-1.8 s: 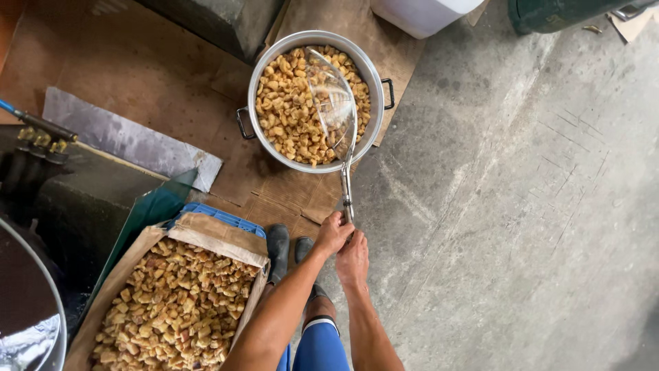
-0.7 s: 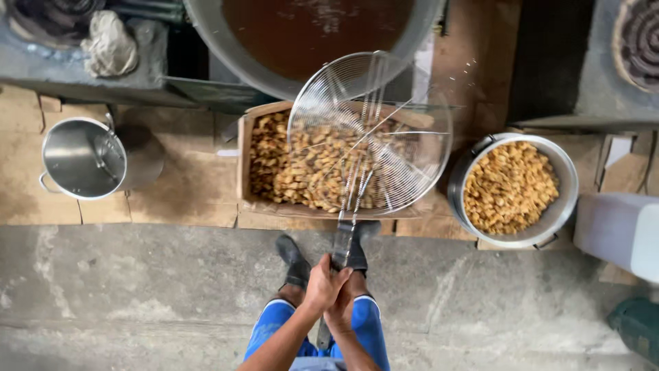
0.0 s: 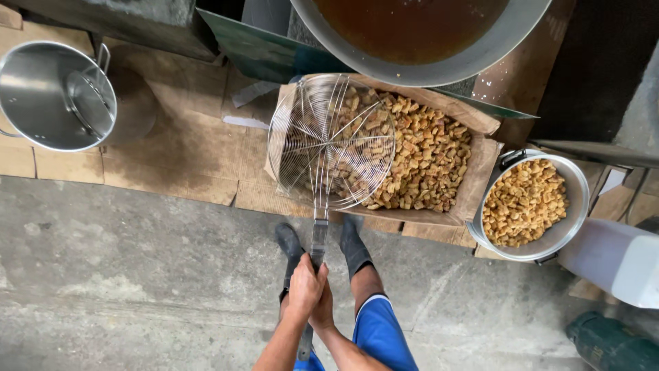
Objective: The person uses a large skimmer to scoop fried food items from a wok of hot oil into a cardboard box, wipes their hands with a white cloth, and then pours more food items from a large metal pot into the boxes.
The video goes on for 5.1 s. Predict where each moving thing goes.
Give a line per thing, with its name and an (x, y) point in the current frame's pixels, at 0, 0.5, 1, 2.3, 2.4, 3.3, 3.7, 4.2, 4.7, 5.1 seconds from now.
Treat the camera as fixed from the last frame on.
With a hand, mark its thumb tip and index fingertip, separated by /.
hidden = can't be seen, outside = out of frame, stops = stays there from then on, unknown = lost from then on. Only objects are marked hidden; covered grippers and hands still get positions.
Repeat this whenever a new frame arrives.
handful of fried food pieces: hidden hidden hidden hidden hidden (449, 173) (368, 141) hidden hidden hidden
left hand: (324, 266)/(311, 259) (316, 256)/(297, 248) (414, 231)/(392, 203) (407, 181)/(391, 182) (407, 181)/(390, 185) (426, 174)/(414, 172) (379, 180)/(356, 171) (437, 189)/(399, 177) (426, 183)/(392, 179) (436, 177)/(402, 171)
right hand: (303, 286)/(311, 272) (315, 270)/(316, 261) (427, 203)/(433, 191) (426, 148)/(426, 138) (422, 143)/(423, 135) (461, 150)/(444, 142) (421, 121)/(405, 108) (447, 170)/(472, 160) (457, 169)/(470, 160) (463, 175)/(466, 167)

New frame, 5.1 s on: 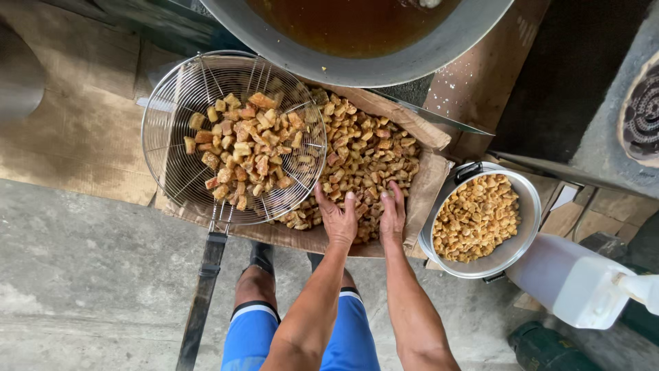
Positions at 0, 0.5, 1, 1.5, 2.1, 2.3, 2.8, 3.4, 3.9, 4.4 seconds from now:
left hand: (352, 193)/(315, 181) (349, 191)/(317, 186) (293, 193)/(281, 186) (314, 242)/(306, 213) (303, 193)/(302, 193) (306, 190)/(307, 192) (327, 193)/(319, 190) (252, 229)/(236, 207) (321, 201)/(310, 196) (317, 196)/(308, 188)
right hand: (386, 192)/(393, 180) (378, 186)/(380, 171) (336, 158)/(323, 147) (362, 149)/(360, 131) (328, 169)/(344, 152) (328, 176)/(343, 156) (360, 177)/(347, 164) (355, 140)/(353, 125) (362, 145)/(385, 125) (351, 141)/(373, 126)

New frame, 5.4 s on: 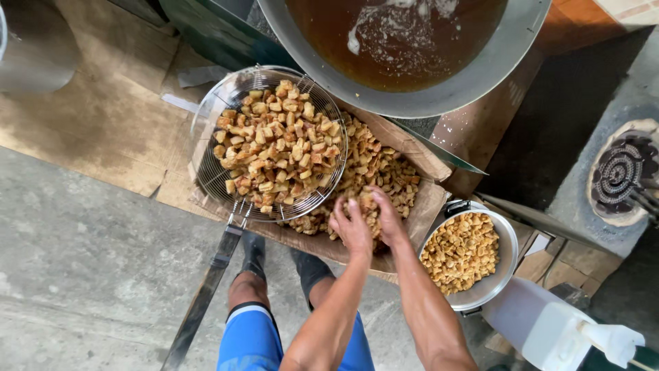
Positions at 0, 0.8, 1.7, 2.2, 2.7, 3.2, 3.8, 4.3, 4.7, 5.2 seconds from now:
left hand: (352, 204)/(340, 201) (300, 232)/(296, 209) (334, 209)/(326, 209) (330, 195)/(324, 198) (328, 193)/(326, 198) (329, 186)/(324, 195) (326, 199)/(323, 186) (228, 148)/(218, 134) (245, 205)/(238, 189) (333, 208)/(322, 204)
right hand: (374, 196)/(365, 190) (383, 175)/(387, 163) (357, 154)/(376, 139) (349, 147)/(366, 134) (352, 148)/(359, 135) (357, 175)/(363, 168) (353, 175)/(336, 166) (264, 113)/(264, 88) (371, 169)/(377, 150) (347, 205)/(363, 182)

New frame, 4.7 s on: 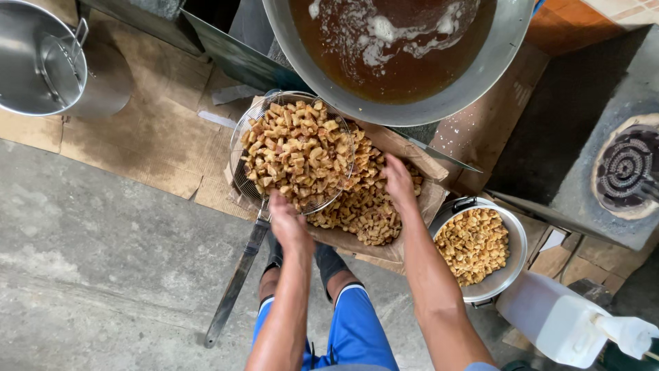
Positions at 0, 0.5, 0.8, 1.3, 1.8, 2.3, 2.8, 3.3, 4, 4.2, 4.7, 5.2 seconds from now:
left hand: (281, 206)/(274, 193) (353, 207)/(343, 203) (356, 198)/(344, 201) (356, 202)/(346, 206) (335, 207)/(328, 201) (268, 180)/(262, 171) (266, 181)/(259, 173) (291, 254)/(263, 229) outside outside outside outside
right hand: (385, 173)/(390, 156) (365, 204)/(378, 183) (365, 202)/(379, 182) (366, 205)/(376, 189) (348, 202)/(350, 180) (289, 163)/(278, 132) (310, 144)/(289, 130) (324, 195)/(319, 172) outside outside outside outside

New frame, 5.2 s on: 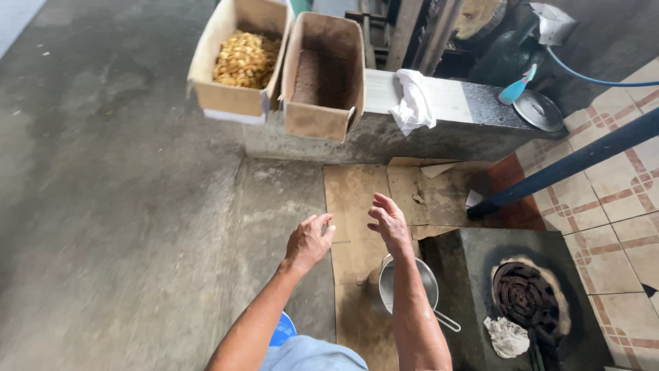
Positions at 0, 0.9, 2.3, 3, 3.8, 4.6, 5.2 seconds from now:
white cloth: (414, 102) (369, 88) (319, 82) outside outside outside outside
left hand: (332, 226)/(330, 216) (355, 94)/(356, 91) (298, 45)/(299, 37) (25, 349)/outside outside outside outside
right hand: (374, 208)/(378, 194) (368, 104)/(370, 103) (307, 81)/(298, 69) outside outside outside outside

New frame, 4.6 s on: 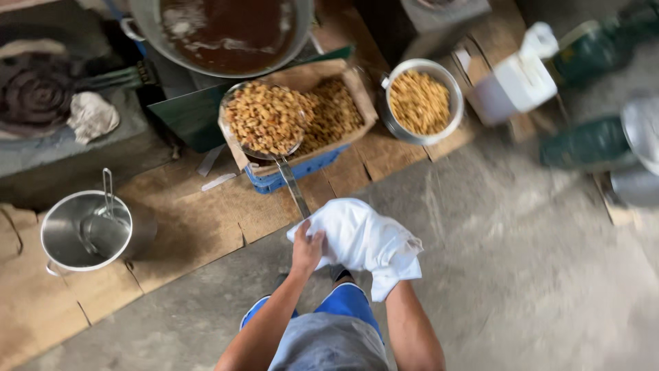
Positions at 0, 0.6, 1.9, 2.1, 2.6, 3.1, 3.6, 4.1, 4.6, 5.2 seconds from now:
large wire skimmer with long handle: (268, 129) (249, 118) (252, 129) (253, 130) (255, 126) (253, 126) (255, 127) (256, 126) (255, 123) (263, 126)
white cloth: (360, 242) (317, 208) (303, 219) (317, 240) (283, 174) (299, 212) (300, 191) (298, 220) (308, 250) (339, 235)
left hand: (321, 231)/(308, 221) (301, 234)/(291, 238) (281, 201)/(284, 201) (281, 194)/(288, 198) (274, 191)/(278, 199) (275, 188)/(279, 195) (276, 193)/(287, 198) (274, 190)/(283, 195) (271, 187)/(281, 193) (313, 231)/(334, 207)
right hand: (382, 209)/(368, 201) (301, 188)/(300, 184) (284, 211)/(284, 210) (304, 236)/(305, 235) (267, 174)/(269, 170) (280, 189)/(282, 193) (297, 180)/(295, 181) (282, 211)/(283, 210) (296, 251)/(296, 245) (325, 243)/(317, 224)

